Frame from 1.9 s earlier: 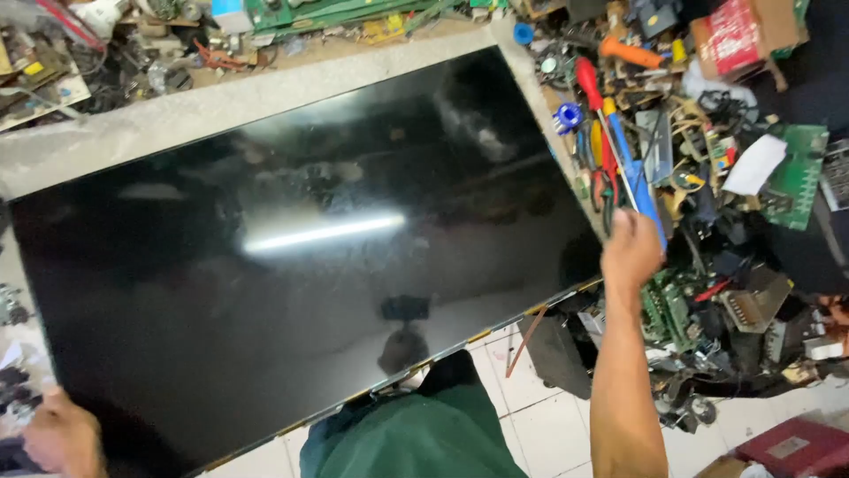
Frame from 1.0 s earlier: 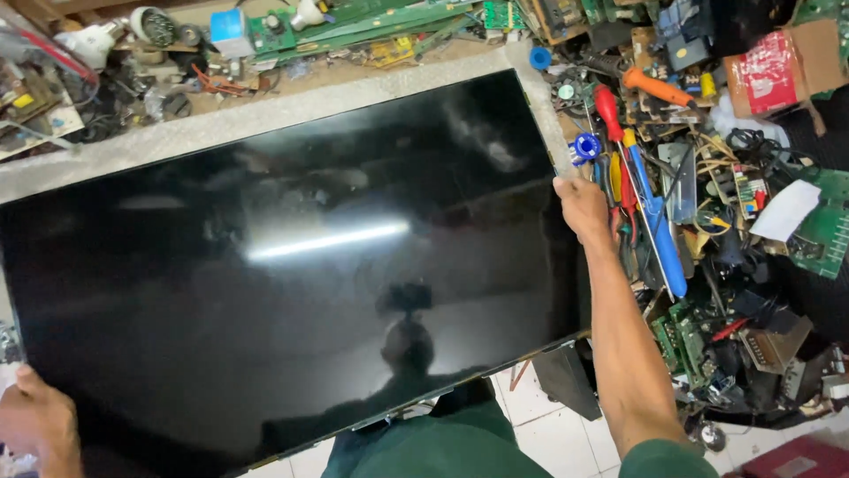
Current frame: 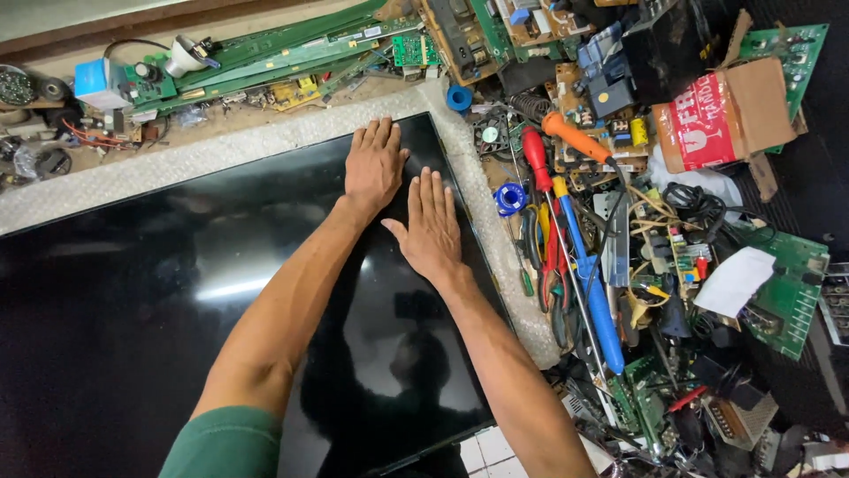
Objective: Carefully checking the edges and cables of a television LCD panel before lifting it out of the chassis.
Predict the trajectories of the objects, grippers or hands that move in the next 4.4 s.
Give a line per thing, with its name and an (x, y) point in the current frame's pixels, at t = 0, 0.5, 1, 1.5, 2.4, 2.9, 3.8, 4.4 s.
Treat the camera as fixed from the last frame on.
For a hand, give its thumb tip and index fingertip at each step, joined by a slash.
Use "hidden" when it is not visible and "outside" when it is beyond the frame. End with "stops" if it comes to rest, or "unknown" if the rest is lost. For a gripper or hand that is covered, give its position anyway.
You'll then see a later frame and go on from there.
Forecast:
left hand: (409, 152)/(397, 125) (405, 118)/(398, 117) (401, 113)/(399, 111) (409, 110)/(400, 104) (398, 122)/(405, 104) (420, 145)/(410, 117) (513, 413)/(522, 361) (526, 410)/(542, 370)
right hand: (383, 223)/(413, 178) (456, 273)/(467, 249) (506, 300)/(499, 289) (504, 283)/(494, 277) (488, 257)/(482, 263) (485, 256)/(484, 266) (554, 392)/(544, 386) (537, 389)/(535, 389)

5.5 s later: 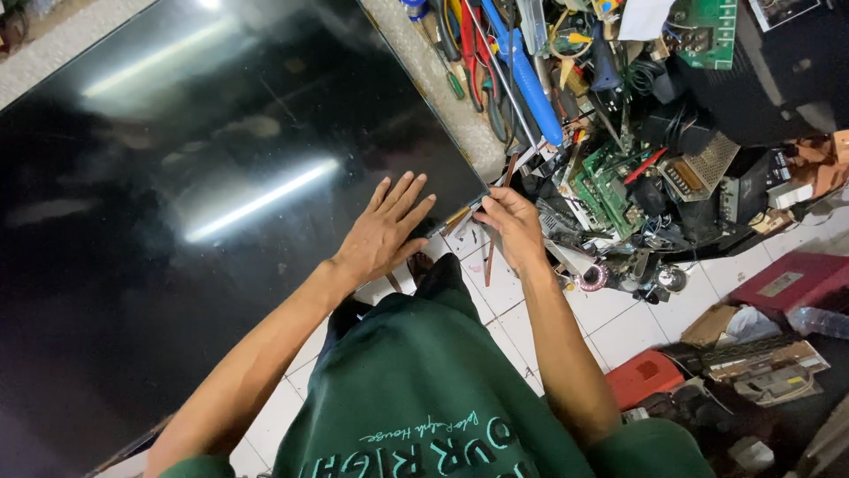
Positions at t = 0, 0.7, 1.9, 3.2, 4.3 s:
left hand: (430, 241)/(437, 197) (429, 238)/(441, 204) (399, 215)/(406, 182) outside (445, 156)/(457, 141)
right hand: (485, 199)/(483, 195) (494, 196)/(487, 201) (455, 248)/(445, 236) (461, 262)/(442, 242) (446, 263)/(433, 233)

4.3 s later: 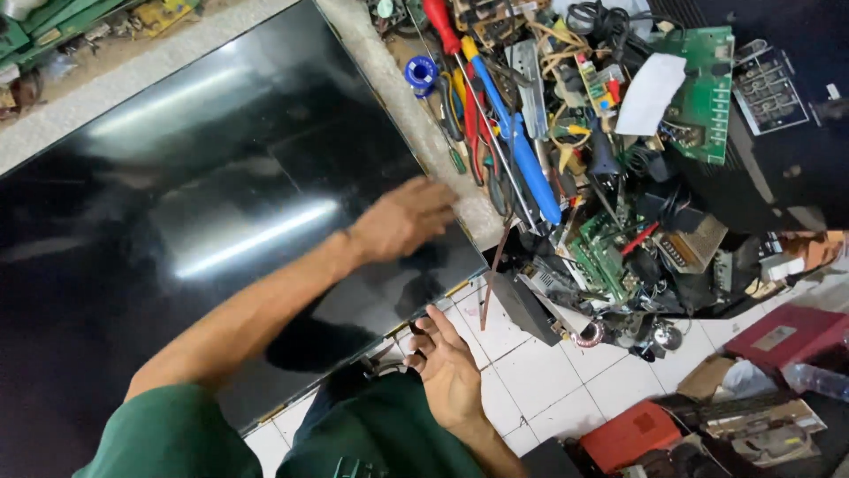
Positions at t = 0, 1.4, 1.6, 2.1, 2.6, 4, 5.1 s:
left hand: (444, 232)/(456, 218) (453, 216)/(460, 216) (452, 227)/(453, 222) (461, 221)/(450, 214) (462, 220)/(449, 214) (460, 220)/(441, 213) (485, 242)/(474, 245)
right hand: (442, 344)/(429, 309) (444, 347)/(433, 308) (438, 347)/(433, 306) (437, 348)/(432, 305) (475, 316)/(466, 302) (488, 248)/(491, 265) (500, 275)/(485, 266)

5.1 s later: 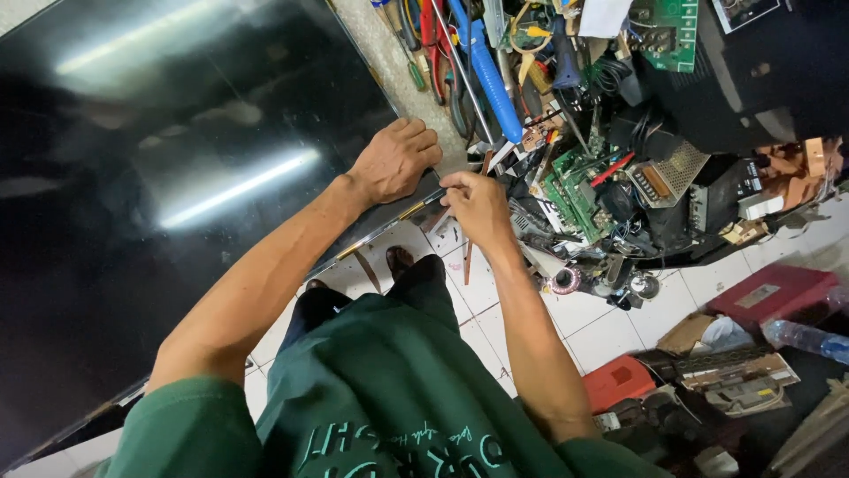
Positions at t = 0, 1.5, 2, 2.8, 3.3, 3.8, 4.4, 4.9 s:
long green circuit board strip with ribbon cables: hidden hidden hidden (185, 361) (185, 361) (203, 358) (207, 368) (199, 368)
left hand: (436, 158)/(426, 163) (241, 271)/(254, 245) (72, 414)/(59, 401) outside outside (94, 437)/(85, 435) (80, 440)/(80, 425) (68, 443)/(71, 433)
right hand: (452, 194)/(438, 186) (454, 208)/(444, 186) (281, 284)/(272, 249) (252, 293)/(268, 259) (402, 245)/(396, 245) (322, 277)/(314, 285) (335, 285)/(332, 274) (351, 272)/(357, 260)

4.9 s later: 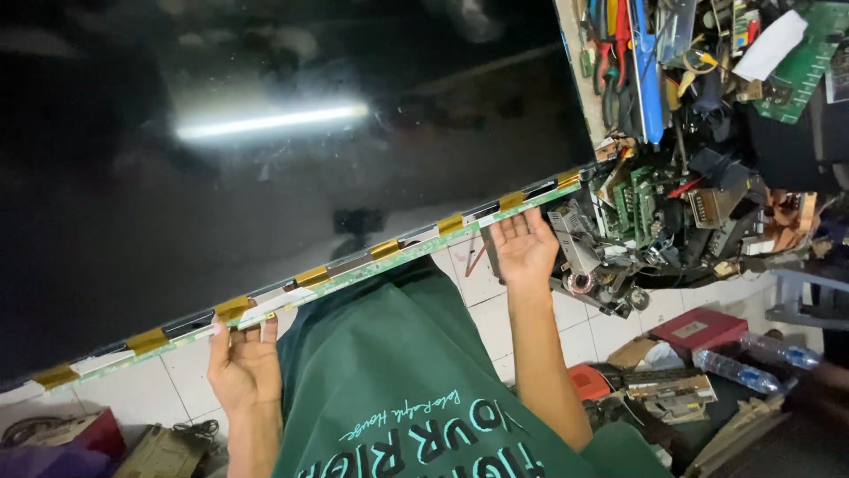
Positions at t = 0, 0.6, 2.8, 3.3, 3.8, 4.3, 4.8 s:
black television LCD panel: (265, 139) (265, 139) (265, 139) (299, 118) (306, 120) (321, 121) (286, 107)
left hand: (222, 322)/(220, 314) (207, 326)/(214, 330) outside outside outside outside outside
right hand: (532, 210)/(523, 204) (578, 197)/(582, 184) (584, 118)/(584, 122) (594, 111)/(585, 107) (598, 106)/(589, 105) (577, 120)/(572, 126) (600, 136)/(595, 142)

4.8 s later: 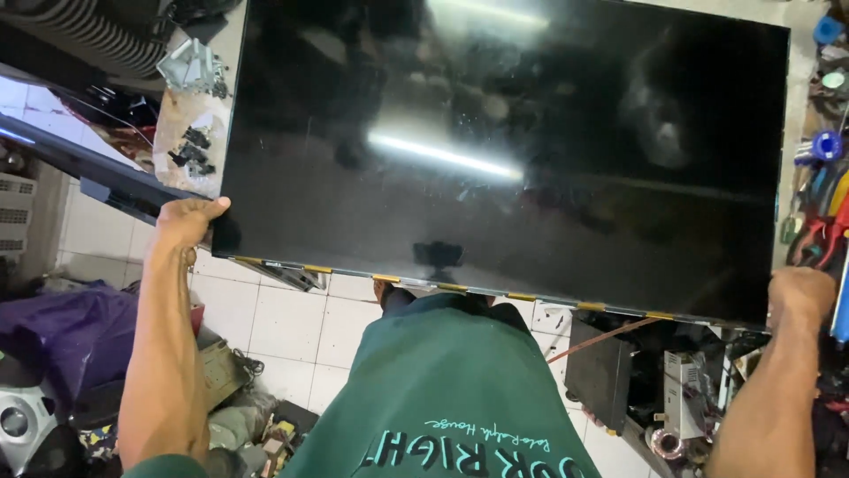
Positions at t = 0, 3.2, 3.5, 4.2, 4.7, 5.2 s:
right hand: (782, 300)/(772, 303) (787, 280)/(767, 269) (789, 286)/(772, 272) (795, 293)/(769, 269) (788, 290)/(765, 268) (777, 287)/(756, 267)

